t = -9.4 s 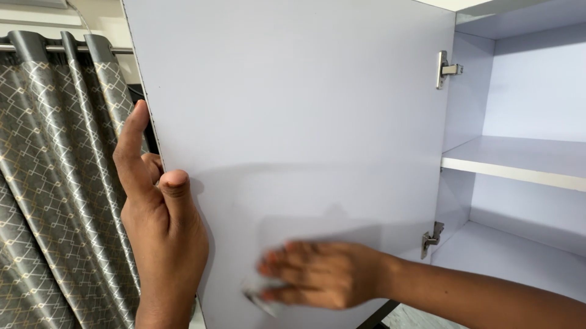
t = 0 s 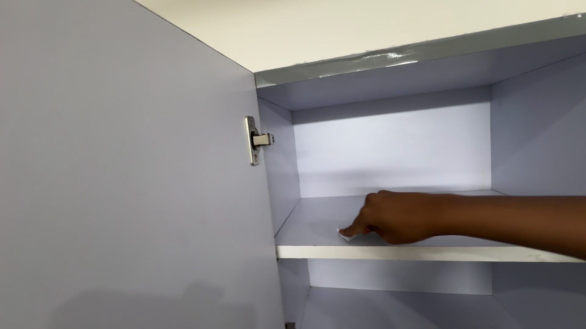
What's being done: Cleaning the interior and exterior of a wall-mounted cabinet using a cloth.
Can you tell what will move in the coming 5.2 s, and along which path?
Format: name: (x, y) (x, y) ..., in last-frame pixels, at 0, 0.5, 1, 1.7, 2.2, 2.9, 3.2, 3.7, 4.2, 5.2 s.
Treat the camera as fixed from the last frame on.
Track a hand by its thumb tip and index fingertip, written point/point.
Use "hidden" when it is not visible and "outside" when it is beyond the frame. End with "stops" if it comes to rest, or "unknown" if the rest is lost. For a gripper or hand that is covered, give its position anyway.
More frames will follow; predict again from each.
folded white printed wipe: (346, 235) (371, 220) (406, 241) (404, 193) (418, 205) (406, 205) (404, 215) (399, 212) (331, 212) (311, 188)
right hand: (382, 226)/(343, 234) (377, 215)/(362, 211) (407, 226)/(387, 210) (434, 177)/(408, 186) (437, 177)/(423, 191) (427, 218)/(415, 190) (425, 221)/(418, 200) (428, 215)/(429, 201) (429, 210)/(424, 199) (423, 210)/(416, 202)

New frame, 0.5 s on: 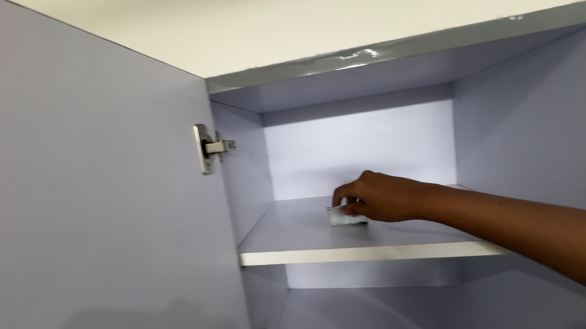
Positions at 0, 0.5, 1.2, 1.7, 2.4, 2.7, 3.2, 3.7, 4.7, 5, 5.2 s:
folded white printed wipe: (346, 216) (371, 235) (375, 189) (389, 200) (379, 201) (378, 210) (374, 207) (312, 209) (293, 186) (291, 195) (299, 194)
right hand: (350, 210)/(338, 207) (371, 220)/(355, 205) (402, 173)/(380, 182) (406, 173)/(395, 187) (399, 212)/(389, 185) (398, 215)/(392, 196) (399, 209)/(401, 196) (401, 205)/(396, 194) (394, 205)/(388, 198) stops

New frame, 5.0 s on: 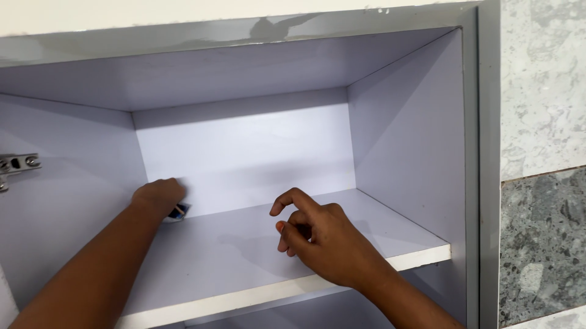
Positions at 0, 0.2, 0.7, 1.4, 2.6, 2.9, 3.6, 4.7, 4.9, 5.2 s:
folded white printed wipe: (177, 212) (186, 211) (179, 199) (296, 187) (201, 261) (304, 239) (327, 188) (332, 202) (294, 202) (329, 214)
left hand: (165, 207)/(169, 201) (176, 213)/(176, 210) (161, 204)/(165, 201) (299, 194)/(295, 188) (81, 241)/(91, 219) (79, 234)/(97, 222) (77, 234)/(103, 236) stops
right hand: (280, 226)/(275, 218) (280, 226)/(274, 218) (278, 230)/(274, 225) (310, 208)/(303, 201) (227, 245)/(201, 259) (302, 230)/(280, 250) (334, 183)/(330, 183) (313, 199)/(307, 207) (302, 190)/(287, 197) (340, 207)/(331, 217)

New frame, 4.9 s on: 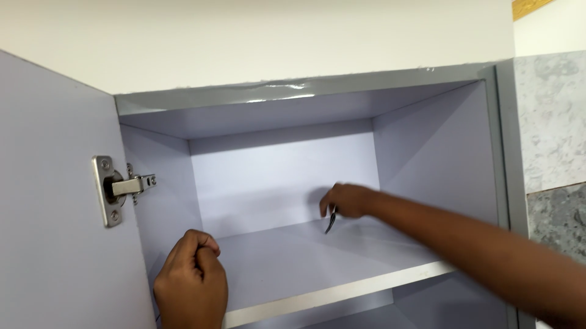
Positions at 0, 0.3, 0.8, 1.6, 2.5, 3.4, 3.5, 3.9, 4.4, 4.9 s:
folded white printed wipe: (331, 220) (368, 230) (376, 209) (412, 223) (361, 204) (435, 237) (433, 227) (434, 246) (397, 216) (364, 201)
right hand: (338, 211)/(325, 216) (377, 224)/(370, 232) (382, 200)/(377, 205) (412, 218)/(408, 225) (380, 200)/(361, 204) (448, 226)/(412, 241) (442, 222)/(411, 239) (452, 236)/(422, 246) (424, 210)/(398, 210) (379, 196)/(379, 198)

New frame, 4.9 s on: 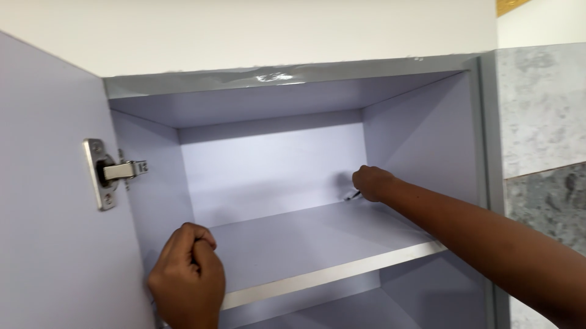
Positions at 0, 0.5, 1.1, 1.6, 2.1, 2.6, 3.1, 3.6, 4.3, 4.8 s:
folded white printed wipe: (354, 195) (350, 175) (330, 191) (260, 212) (258, 224) (256, 242) (252, 276) (250, 272) (322, 215) (300, 210)
left hand: (189, 240)/(207, 243) (185, 238)/(204, 243) (183, 243)/(205, 248) (186, 242)/(195, 235) (206, 247)/(200, 231) (195, 235)/(190, 227) (201, 327)/(202, 304) outside/(195, 296) outside/(201, 297) (219, 324)/(199, 294)
right hand: (369, 190)/(369, 192) (352, 172)/(341, 175) (330, 186)/(323, 187) (264, 214)/(274, 214) (211, 244)/(204, 238) (232, 288)/(226, 279) (261, 277)/(249, 272) (278, 253)/(254, 267) (330, 216)/(320, 218) (294, 211)/(296, 208)

